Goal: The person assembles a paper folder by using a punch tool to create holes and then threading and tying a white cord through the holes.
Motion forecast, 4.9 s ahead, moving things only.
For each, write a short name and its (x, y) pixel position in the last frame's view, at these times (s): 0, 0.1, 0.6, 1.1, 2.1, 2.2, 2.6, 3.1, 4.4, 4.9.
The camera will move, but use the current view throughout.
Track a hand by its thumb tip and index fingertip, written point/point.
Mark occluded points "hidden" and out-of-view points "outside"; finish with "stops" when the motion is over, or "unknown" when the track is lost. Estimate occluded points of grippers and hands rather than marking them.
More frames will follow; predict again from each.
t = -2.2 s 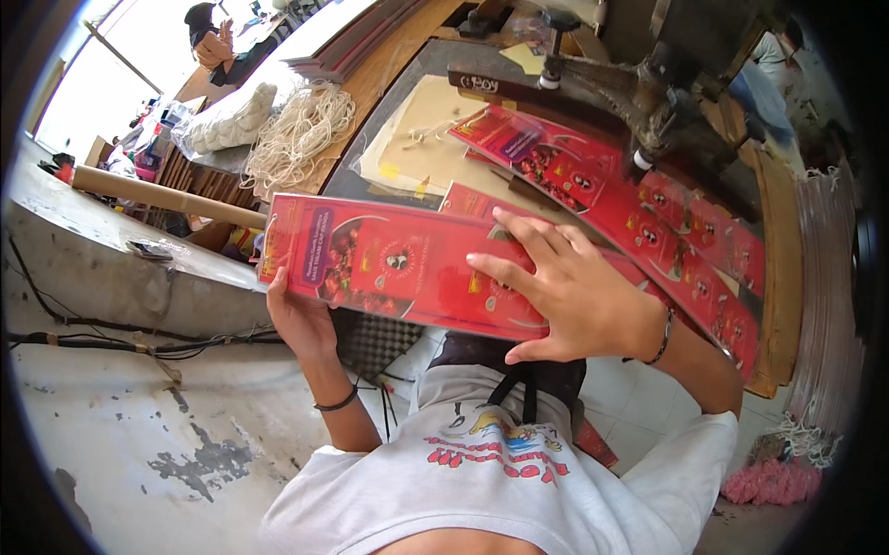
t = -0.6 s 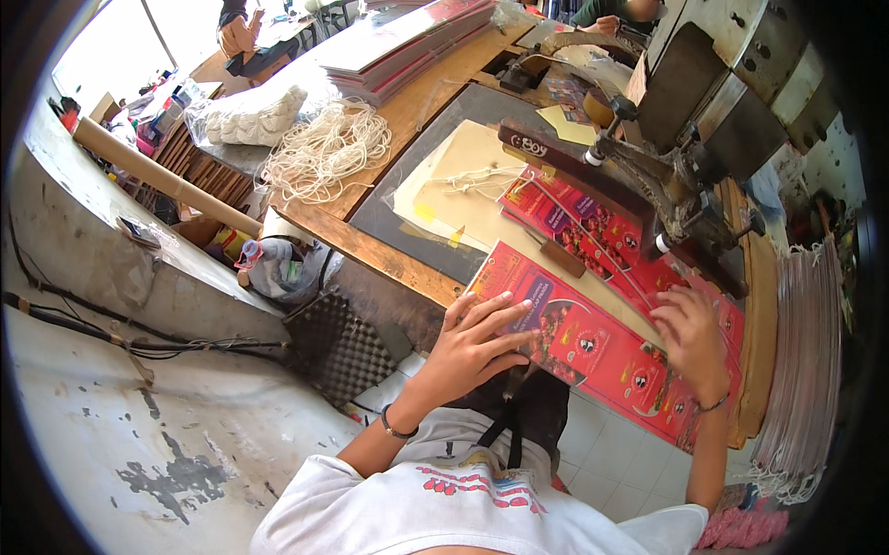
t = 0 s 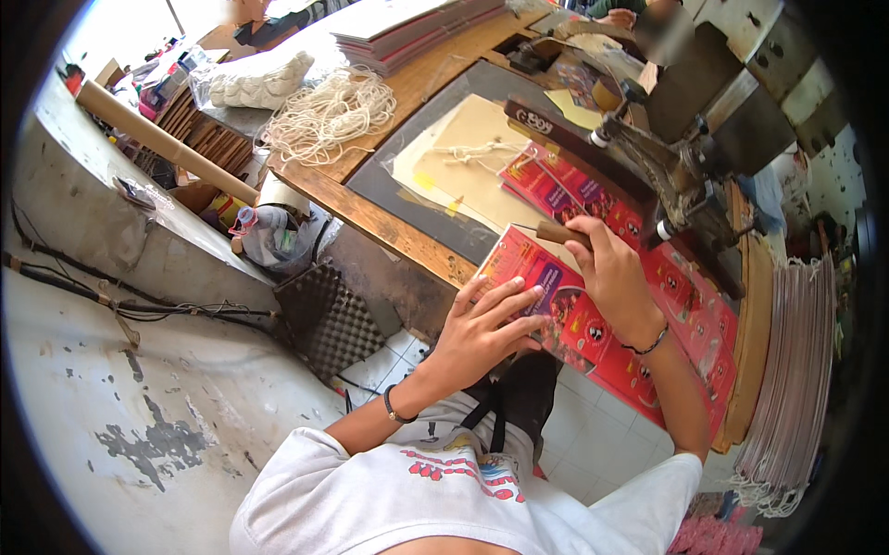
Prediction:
red printed paper folder: (590, 330) (586, 329) (586, 327) (573, 328) (574, 352) (570, 348) (565, 347) (578, 330) (575, 345) (586, 329)
wooden-handled punch tool: (558, 233) (548, 236) (529, 268) (557, 295) (501, 331) (501, 338) (527, 300) (542, 311) (560, 272) (567, 257)
left hand: (529, 345)/(543, 321) (534, 346)/(542, 320) (479, 313)/(459, 280) (486, 312)/(472, 282) (501, 350)/(496, 313) (502, 350)/(496, 311) (507, 374)/(503, 307) (522, 359)/(514, 290) (508, 314)/(515, 310) (531, 284)/(528, 292)
right hand: (571, 242)/(575, 229) (567, 239)/(571, 229) (527, 282)/(540, 259) (520, 299)/(532, 288) (475, 349)/(475, 322) (475, 350)/(473, 325) (497, 318)/(494, 315) (502, 316)/(508, 307) (526, 276)/(524, 283) (529, 256)/(531, 254)

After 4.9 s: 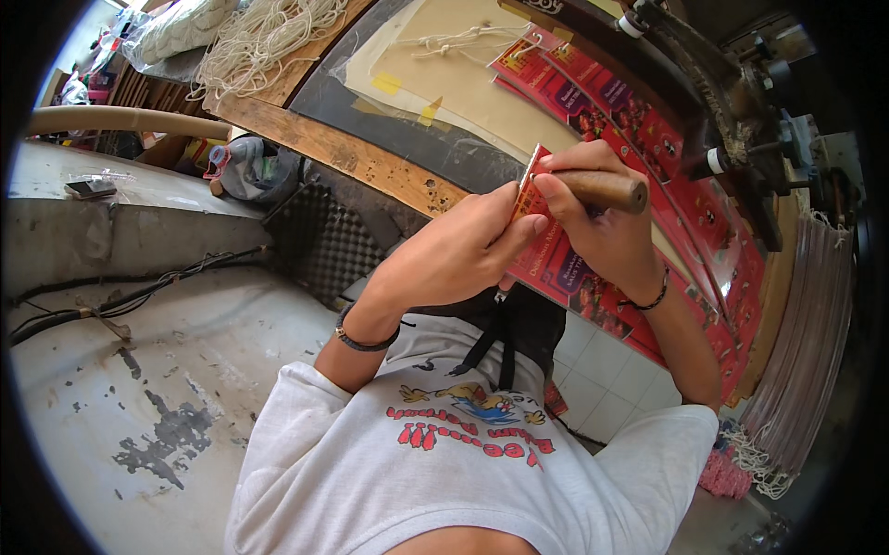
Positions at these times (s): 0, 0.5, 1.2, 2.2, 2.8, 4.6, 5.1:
red printed paper folder: (611, 275) (608, 279) (619, 271) (631, 309) (648, 312) stops
wooden-handled punch tool: (594, 187) (601, 179) (626, 192) (638, 227) (611, 219) (589, 234) (599, 228)
left hand: (542, 217)/(538, 223) (539, 228)/(531, 233) (549, 213)/(539, 222) (524, 170)/(527, 154) unknown
right hand: (539, 180)/(543, 177) (556, 175)/(550, 181) (576, 175)/(574, 171) (602, 217)/(603, 190) (577, 214)/(570, 222) (560, 233)/(554, 241) (565, 230)/(556, 233)

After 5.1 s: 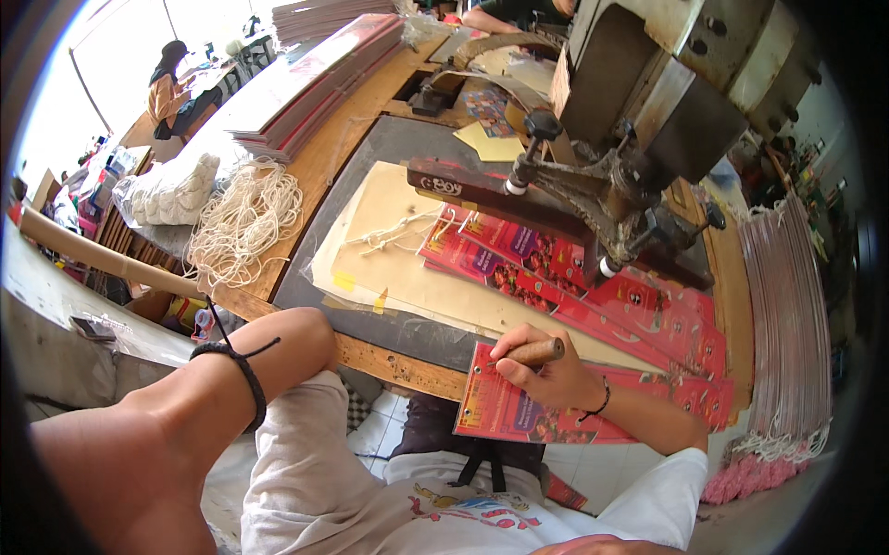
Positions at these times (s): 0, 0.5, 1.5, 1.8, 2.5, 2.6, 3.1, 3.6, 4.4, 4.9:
red printed paper folder: (589, 402) (589, 402) (589, 402) (589, 402) (589, 402) (589, 402) (589, 402) (589, 402) (573, 421) (566, 430)
wooden-handled punch tool: (532, 354) (539, 342) (536, 313) (515, 334) (508, 315) stops
white cord: hidden hidden (276, 319) (386, 320) (418, 361) (416, 371) (407, 341) (644, 305) (527, 317) (529, 320)
right hand: (500, 368)/(495, 371) (504, 346)/(508, 324) (532, 306)/(520, 289) (507, 347)/(497, 312) (481, 412)/(470, 375) (488, 417)/(478, 384) (571, 342)/(548, 361) (742, 300)/(746, 248) (492, 383)/(482, 380) (484, 399)/(477, 389)

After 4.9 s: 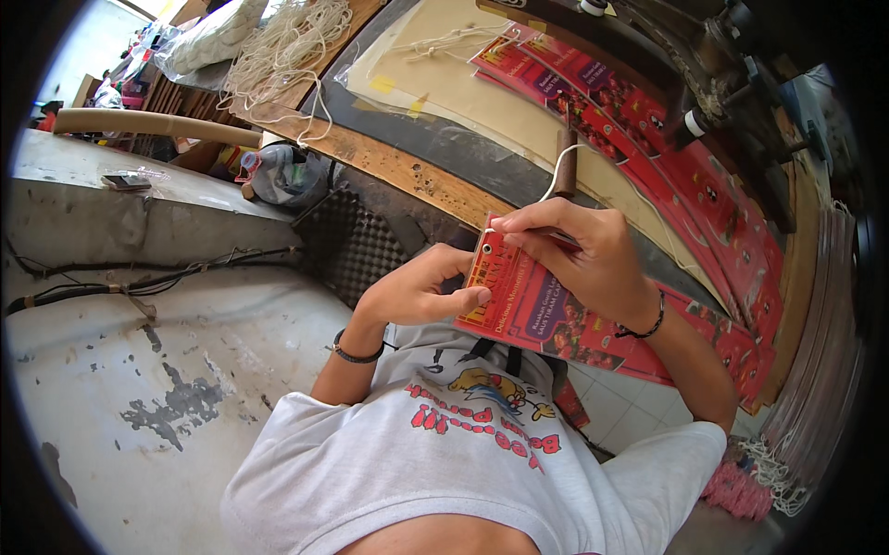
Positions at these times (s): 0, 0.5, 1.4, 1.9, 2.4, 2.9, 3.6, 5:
white cord: (590, 151) (589, 155) (586, 147) (582, 152) (583, 157) (577, 152) (575, 147) (576, 132)
left hand: (488, 297)/(494, 289) (494, 295)/(506, 264) (503, 263)/(494, 269) (506, 259)/(496, 268) (505, 251)/(493, 267) (501, 248)/(488, 266) (510, 256)/(497, 269) (488, 284)/(489, 283)
right hand: (516, 238)/(511, 221) (517, 243)/(510, 228) (523, 227)/(514, 211) (521, 239)/(511, 223) (519, 240)/(508, 233) (518, 244)/(505, 240) (518, 233)/(515, 232) (535, 219)/(531, 216)

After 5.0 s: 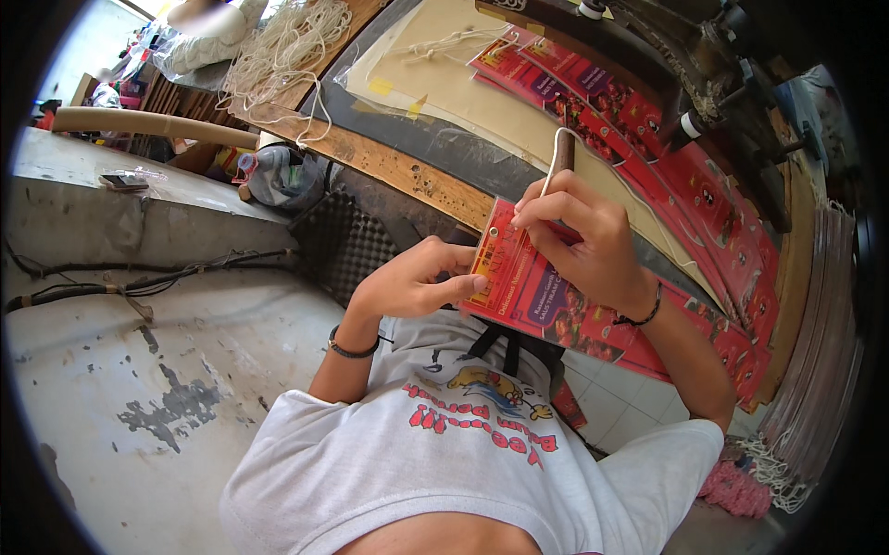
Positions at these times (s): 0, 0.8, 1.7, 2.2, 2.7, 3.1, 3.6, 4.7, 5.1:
white cord: (572, 135) (601, 110) (546, 113) (484, 106) (533, 109) (554, 134) (567, 155) (566, 144) (570, 150)
left hand: (486, 286)/(486, 285) (480, 304)/(455, 319) (500, 302)/(484, 317) (500, 279)/(482, 317) (491, 255)/(505, 307) (491, 323)/(485, 329) (490, 264)/(464, 240) (463, 230)/(458, 243) (462, 245)/(487, 254)
right hand: (532, 221)/(529, 218) (568, 176)/(563, 168) (587, 155)/(571, 138) (500, 137)/(515, 123) (491, 108)/(498, 96) (517, 192)/(510, 193) (505, 223)/(504, 215) (504, 224)/(507, 215) (508, 230)/(505, 215)

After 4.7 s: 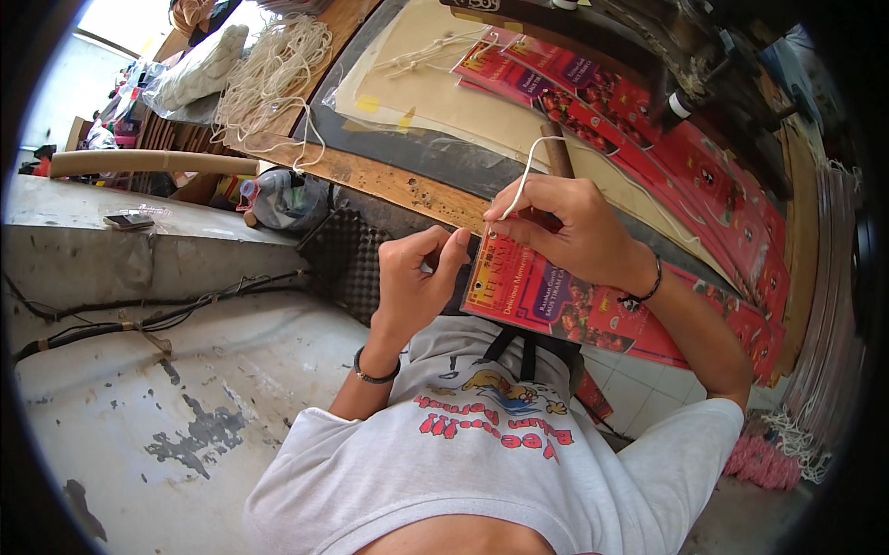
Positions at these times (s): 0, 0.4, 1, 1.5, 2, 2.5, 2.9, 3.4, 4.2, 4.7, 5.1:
red printed paper folder: (611, 298) (616, 309) (609, 321) (610, 317) (614, 311) (624, 305) (627, 297) stops
white cord: (556, 139) (561, 145) (561, 163) (550, 175) (551, 170) (542, 156) (548, 204) (451, 223) (476, 233) stops
left hand: (466, 236)/(463, 249) (466, 252)/(491, 257) (477, 283)/(502, 260) (477, 275)/(496, 258) (483, 261)/(497, 238) (474, 258)/(476, 257) (441, 241)/(442, 240) (302, 190)/(311, 188) (477, 262)/(476, 238) (479, 262)/(473, 253) (468, 326)/(458, 275)
right hand: (504, 227)/(505, 217) (508, 232)/(504, 218) (501, 259)/(500, 251) (501, 270)/(496, 261) (509, 259)/(506, 254) (516, 228)/(517, 230) (591, 148)/(570, 172) (571, 157)/(555, 179) (506, 257)/(498, 241) (500, 276)/(491, 250) (500, 284)/(500, 275)

